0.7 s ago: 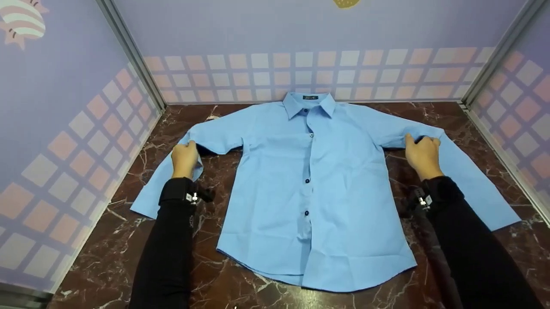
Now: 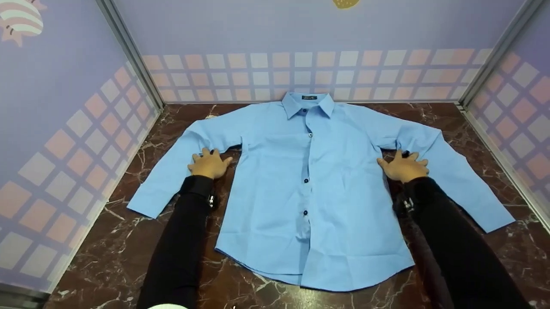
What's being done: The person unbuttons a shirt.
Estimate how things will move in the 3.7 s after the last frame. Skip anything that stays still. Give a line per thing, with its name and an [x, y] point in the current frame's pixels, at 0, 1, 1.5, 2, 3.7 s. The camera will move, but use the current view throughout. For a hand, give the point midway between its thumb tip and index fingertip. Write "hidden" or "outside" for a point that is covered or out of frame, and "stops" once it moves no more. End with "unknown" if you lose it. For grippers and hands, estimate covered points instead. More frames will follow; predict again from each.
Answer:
left hand: [221, 151] [256, 187] [294, 242] [287, 239] [282, 222]
right hand: [386, 151] [352, 188] [318, 243] [315, 250] [339, 229]

